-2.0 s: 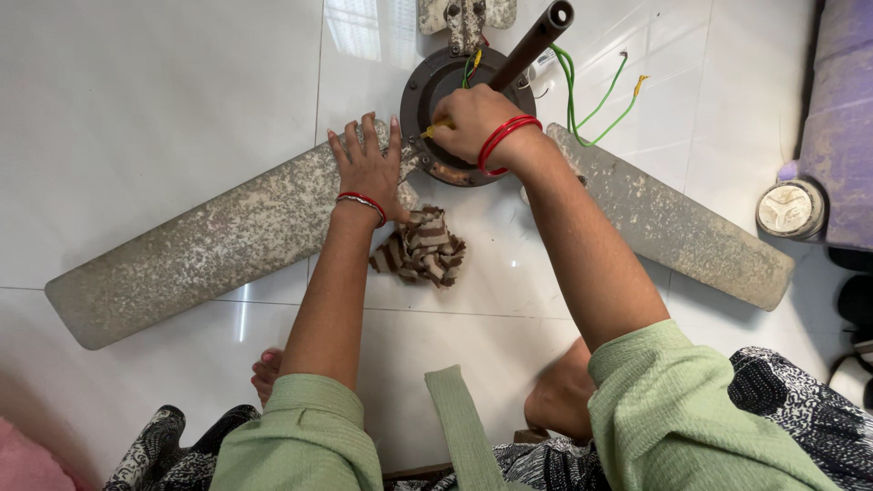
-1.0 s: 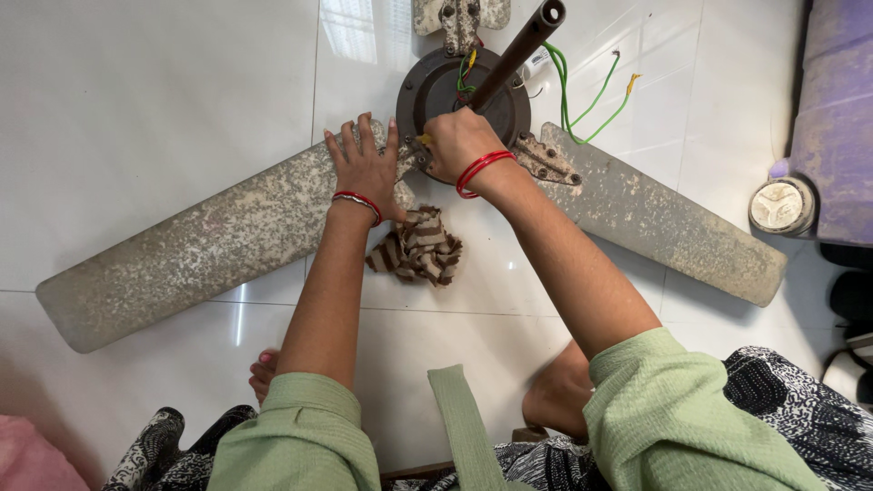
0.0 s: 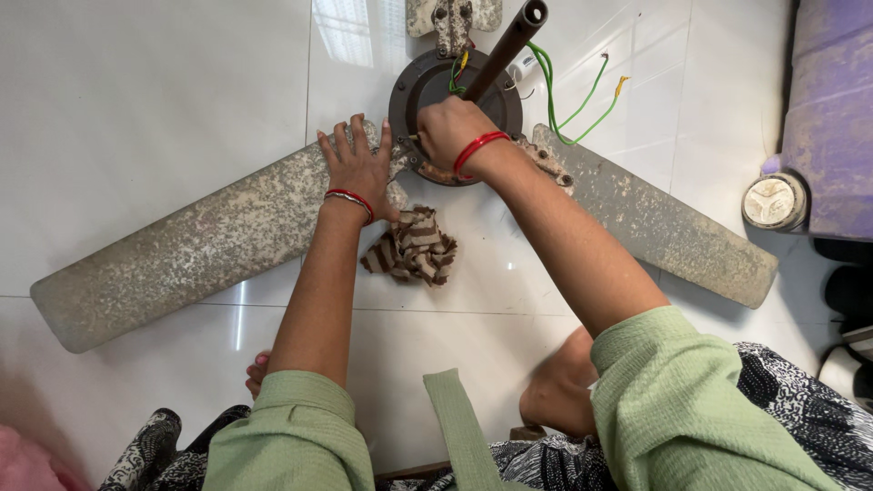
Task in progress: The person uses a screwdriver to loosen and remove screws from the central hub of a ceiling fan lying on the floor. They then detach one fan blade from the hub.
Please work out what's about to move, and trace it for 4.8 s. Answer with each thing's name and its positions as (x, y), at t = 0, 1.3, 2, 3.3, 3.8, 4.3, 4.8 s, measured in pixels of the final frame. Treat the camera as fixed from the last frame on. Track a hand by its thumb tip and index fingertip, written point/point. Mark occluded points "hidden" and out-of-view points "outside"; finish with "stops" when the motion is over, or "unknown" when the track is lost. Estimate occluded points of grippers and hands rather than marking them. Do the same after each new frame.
right hand: (428, 128)/(429, 130) (421, 134)/(436, 127) (422, 131)/(439, 128) (410, 129)/(412, 123) (418, 134)/(425, 134) (429, 145)/(428, 134) (426, 135)/(425, 134)

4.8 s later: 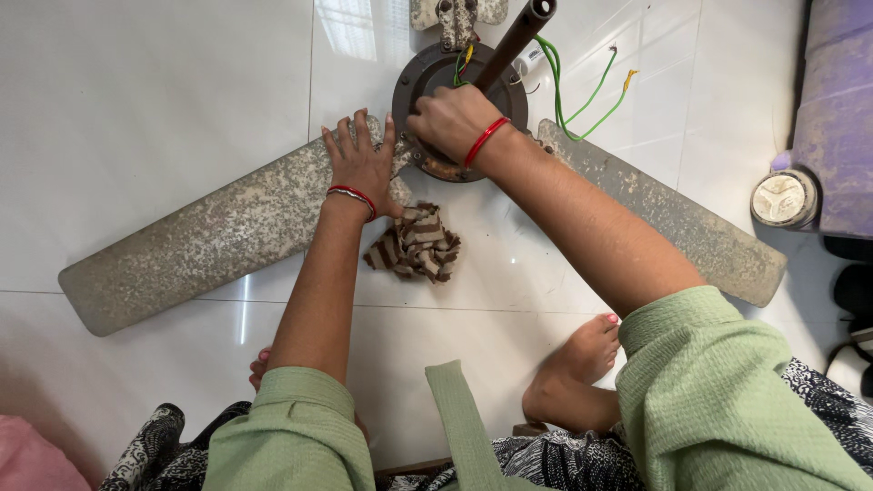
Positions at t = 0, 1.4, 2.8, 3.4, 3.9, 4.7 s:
left hand: (399, 220)/(386, 117) (404, 211)/(347, 113) (406, 213)/(351, 112) (406, 214)/(351, 113) (390, 224)/(357, 113) (370, 226)/(353, 116)
right hand: (430, 128)/(429, 127) (416, 155)/(425, 142) (413, 146)/(410, 149) (413, 151)/(417, 154) (414, 145)/(412, 149) (414, 130)/(412, 122)

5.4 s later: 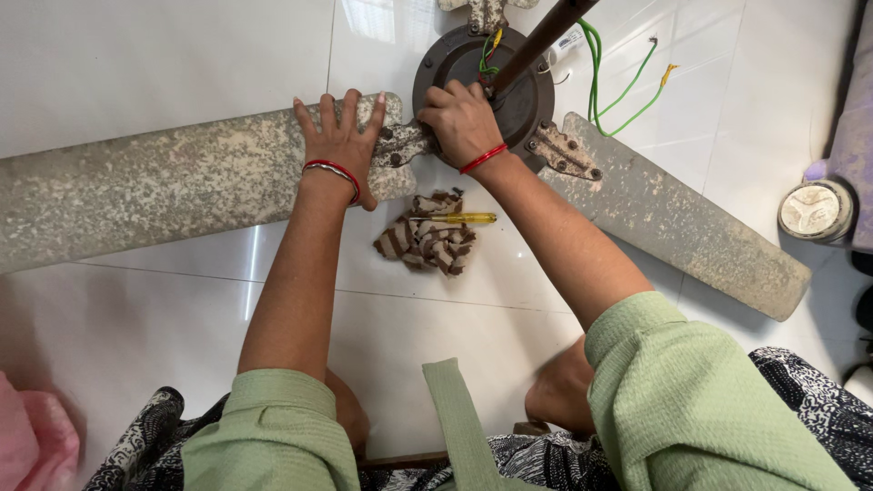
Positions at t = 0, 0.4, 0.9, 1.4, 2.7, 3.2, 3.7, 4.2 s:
speckled grey fan blade: (184, 184) (187, 184) (200, 183) (201, 179) (186, 181) (188, 182) (189, 179) (186, 164)
right hand: (432, 119)/(430, 122) (426, 119)/(429, 116) (417, 118)/(416, 115) (417, 113)/(396, 91) (418, 116)/(424, 95) (413, 122)/(420, 93) (428, 114)/(416, 85) (422, 122)/(408, 98)

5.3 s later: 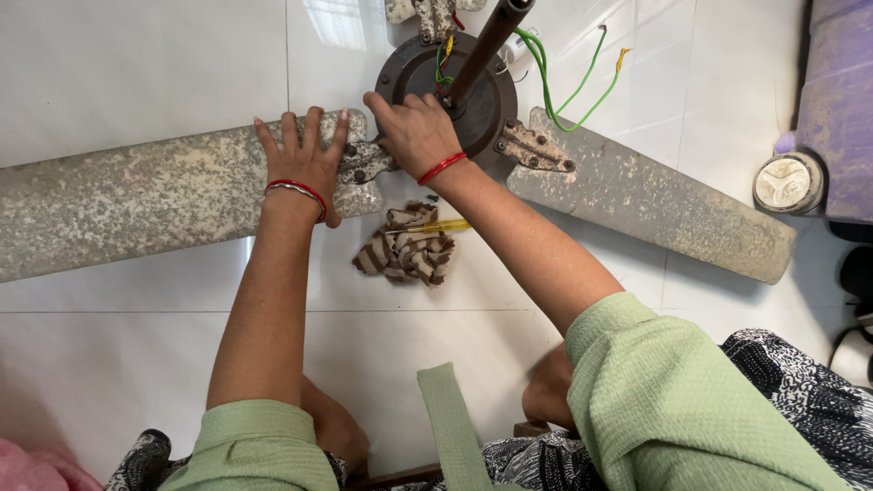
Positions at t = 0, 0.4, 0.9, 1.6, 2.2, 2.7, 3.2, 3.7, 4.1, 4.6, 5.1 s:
speckled grey fan blade: (154, 195) (153, 195) (154, 195) (155, 194) (156, 193) (155, 194) (157, 191) (150, 192) (145, 130) (238, 96) (254, 60)
left hand: (325, 231)/(343, 115) (326, 231)/(345, 115) (325, 231)/(343, 114) (327, 231)/(344, 113) (329, 231)/(346, 112) (329, 232)/(346, 114) (328, 233)/(346, 115) (328, 239)/(354, 126) (291, 203)/(359, 160) (286, 227)/(386, 203) (250, 161)/(307, 136)
right hand: (384, 139)/(369, 97) (394, 137)/(362, 96) (391, 132)/(352, 107) (388, 133)/(378, 125) (392, 125)/(380, 113) (392, 123)/(383, 108) (386, 136)/(366, 122) (421, 216)/(412, 214) (413, 203)/(410, 198) (383, 211)/(372, 191) (381, 194)/(378, 161)

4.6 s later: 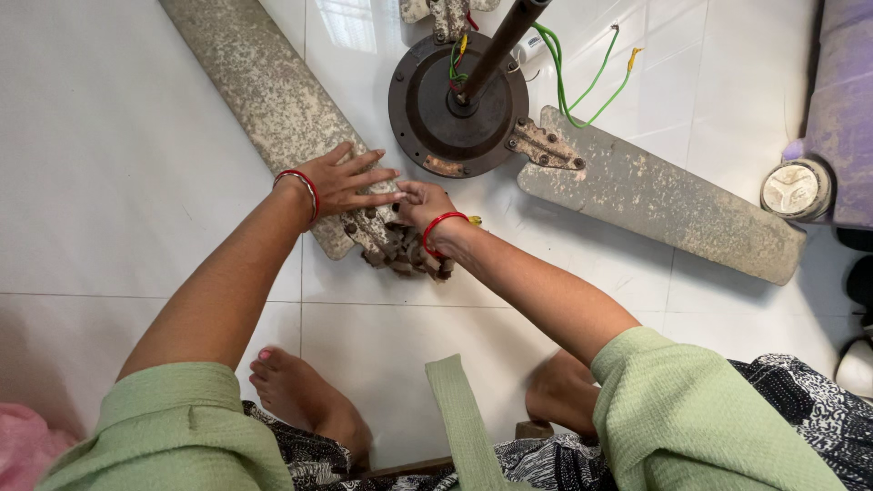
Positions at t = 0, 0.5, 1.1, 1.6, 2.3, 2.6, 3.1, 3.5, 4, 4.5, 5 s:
speckled grey fan blade: (266, 89) (280, 58) stops
ceiling fan with brown hub and downrod: (458, 104) (458, 104) (456, 102) (454, 102) (439, 115) (428, 116) (424, 115) (435, 107) (442, 109) (450, 114) (499, 116)
left hand: (302, 220)/(398, 199) (270, 157)/(324, 134) (417, 81)/(386, 61) (402, 83)/(381, 73) (383, 99)/(363, 95) (368, 105)/(352, 105) (361, 114)/(361, 123) (385, 114)/(365, 124) (383, 132)/(363, 152) (408, 148)/(407, 140) (474, 167)/(463, 153)
right hand: (395, 207)/(385, 189) (394, 189)/(392, 157) (432, 142)/(501, 90) (432, 152)/(498, 92) (421, 167)/(478, 102) (416, 171)/(465, 102) (408, 162)/(455, 91) (427, 153)/(465, 77) (451, 154)/(452, 77) (445, 145)/(466, 75) (500, 136)/(508, 70)

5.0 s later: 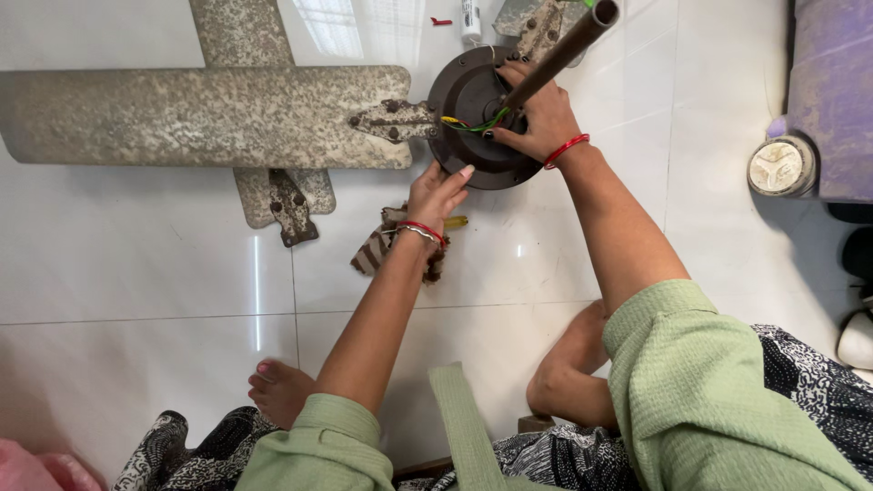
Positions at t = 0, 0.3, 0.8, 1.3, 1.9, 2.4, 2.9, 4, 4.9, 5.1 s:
yellow screwdriver: (450, 222) (450, 222) (450, 222) (450, 222) (465, 183) (528, 126) (524, 125) hidden (504, 119) hidden
ceiling fan with brown hub and downrod: (494, 117) (511, 115) (534, 112) (547, 116) stops
left hand: (468, 170)/(456, 153) (495, 180)/(486, 163) (519, 182)/(503, 161) (428, 177)/(408, 87) (349, 147)/(385, 99) (357, 162)/(384, 112) (361, 162)/(387, 113) (361, 162)/(385, 113) (345, 154)/(389, 108) (344, 155)/(389, 109)
right hand: (494, 136)/(502, 68) (507, 130)/(509, 67) (531, 115)/(538, 64) (498, 169)/(548, 127) (480, 199)/(480, 184) (531, 125)/(530, 113) (523, 113)/(529, 116) (497, 116)/(513, 107) (494, 128)/(506, 111) (489, 119)/(509, 122)

